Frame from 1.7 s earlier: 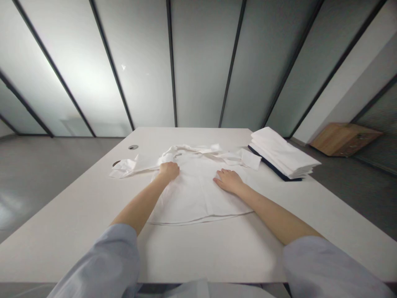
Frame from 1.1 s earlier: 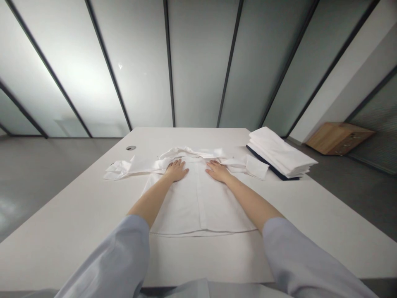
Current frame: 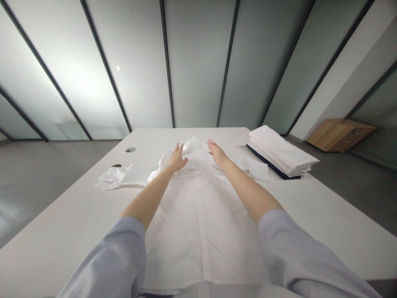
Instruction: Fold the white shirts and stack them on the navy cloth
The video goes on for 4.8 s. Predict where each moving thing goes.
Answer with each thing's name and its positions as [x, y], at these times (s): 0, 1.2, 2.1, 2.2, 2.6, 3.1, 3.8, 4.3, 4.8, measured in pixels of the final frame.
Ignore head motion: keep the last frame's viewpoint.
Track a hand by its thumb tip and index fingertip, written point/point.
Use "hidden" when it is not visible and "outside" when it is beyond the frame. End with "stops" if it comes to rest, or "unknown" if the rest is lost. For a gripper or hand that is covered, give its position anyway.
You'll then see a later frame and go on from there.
white long-sleeved shirt: [200, 203] [197, 209] [198, 205] [198, 200] [193, 192] [195, 194] [195, 184] stops
left hand: [185, 158]/[183, 145] [186, 169]/[184, 168] [195, 171]/[190, 167] [199, 175]/[192, 171] [193, 169]/[186, 161] [182, 163]/[178, 161] [185, 170]/[179, 163] [182, 169]/[181, 167] [180, 174]/[179, 168]
right hand: [208, 144]/[207, 138] [213, 164]/[214, 159] [202, 169]/[205, 163] [204, 165]/[206, 161] [196, 175]/[197, 166] [200, 188]/[200, 175] [198, 171]/[200, 163] [204, 172]/[205, 168] [215, 170]/[211, 168]

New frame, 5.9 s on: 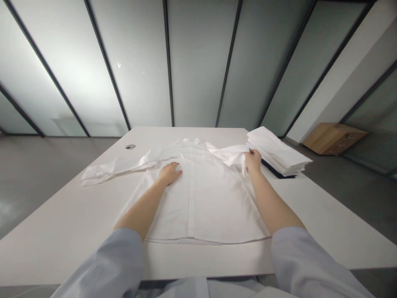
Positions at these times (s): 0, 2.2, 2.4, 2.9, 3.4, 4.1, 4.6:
white long-sleeved shirt: [192, 182] [198, 178] [197, 180] [197, 182] [195, 193] stops
left hand: [181, 171]/[180, 164] [173, 169]/[173, 166] [174, 165]/[169, 166] [177, 167]/[175, 162] [177, 164]/[175, 161] [179, 166]/[177, 163] [183, 168]/[178, 164]
right hand: [243, 152]/[243, 151] [231, 148]/[228, 147] [231, 154]/[230, 153] [223, 163]/[224, 159] [222, 157]/[222, 159] [219, 155]/[223, 151] [206, 165]/[212, 160]

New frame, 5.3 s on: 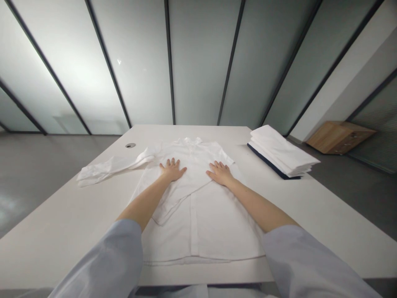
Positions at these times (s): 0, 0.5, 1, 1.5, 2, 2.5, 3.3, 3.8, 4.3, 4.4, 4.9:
left hand: [185, 168]/[179, 161] [168, 161]/[165, 155] [149, 158]/[143, 150] [183, 173]/[184, 168] [181, 172]/[183, 167] [180, 172]/[183, 168] [173, 168]/[175, 154] [155, 156]/[153, 150] [151, 161]/[155, 157] [151, 161]/[155, 157] [148, 161]/[152, 156]

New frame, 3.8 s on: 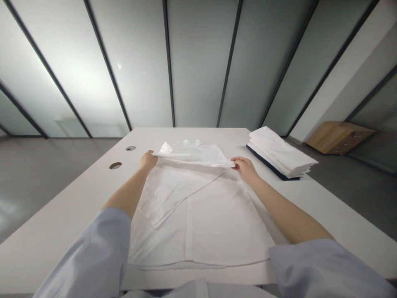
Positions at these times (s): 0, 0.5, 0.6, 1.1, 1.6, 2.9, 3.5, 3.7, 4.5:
white long-sleeved shirt: [192, 188] [191, 188] [191, 188] [191, 188] [190, 188] [190, 196] [195, 189] [194, 185] [191, 183]
left hand: [154, 158]/[153, 152] [151, 164]/[155, 160] [151, 164]/[155, 160] [148, 164]/[152, 159] [153, 168]/[160, 160] [160, 144]/[156, 137] [176, 163]/[169, 159] [173, 161]/[168, 157] [186, 176]/[179, 167]
right hand: [233, 162]/[231, 161] [225, 169]/[226, 167] [221, 172]/[222, 169] [227, 173]/[226, 173] [227, 185]/[219, 178] [222, 185]/[217, 180] [215, 173]/[215, 168] [212, 174]/[213, 166] [205, 181]/[208, 169]

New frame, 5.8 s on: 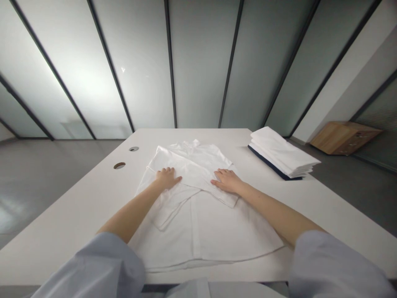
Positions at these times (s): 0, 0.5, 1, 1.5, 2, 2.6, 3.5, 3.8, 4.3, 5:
white long-sleeved shirt: [194, 189] [195, 204] [195, 222] [195, 224] [195, 224] [195, 224] [194, 209] [195, 201] [194, 183] [194, 184]
left hand: [181, 177]/[174, 172] [182, 167]/[179, 159] [183, 177]/[176, 172] [182, 158]/[179, 160] [180, 156]/[183, 160] [183, 164]/[186, 156] [195, 170]/[187, 163] [192, 168]/[187, 161] [193, 170]/[187, 163] [185, 173]/[183, 170]
right hand: [211, 181]/[213, 176] [209, 167]/[211, 161] [210, 177]/[212, 170] [208, 159]/[208, 158] [211, 156]/[208, 158] [204, 163]/[203, 157] [199, 167]/[201, 161] [194, 175]/[197, 168] [199, 169]/[202, 165] [206, 177]/[207, 170]

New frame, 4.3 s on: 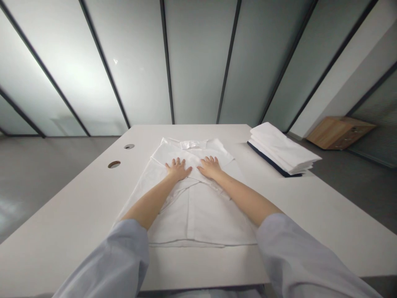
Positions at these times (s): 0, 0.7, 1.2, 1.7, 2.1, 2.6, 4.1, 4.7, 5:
white long-sleeved shirt: [192, 181] [192, 182] [192, 183] [192, 183] [194, 174] [193, 164] stops
left hand: [191, 168]/[185, 161] [183, 171]/[181, 168] [183, 171]/[181, 168] [188, 177]/[182, 174] [198, 183]/[190, 174] [195, 172]/[187, 163] [195, 185]/[193, 177] [197, 203]/[195, 181] [198, 205]/[197, 182]
right hand: [198, 167]/[200, 162] [205, 175]/[206, 168] [205, 175]/[206, 168] [204, 176]/[206, 168] [207, 167]/[210, 161] [199, 180]/[200, 172] [204, 179]/[205, 177] [207, 180]/[206, 180] [207, 181]/[207, 181]

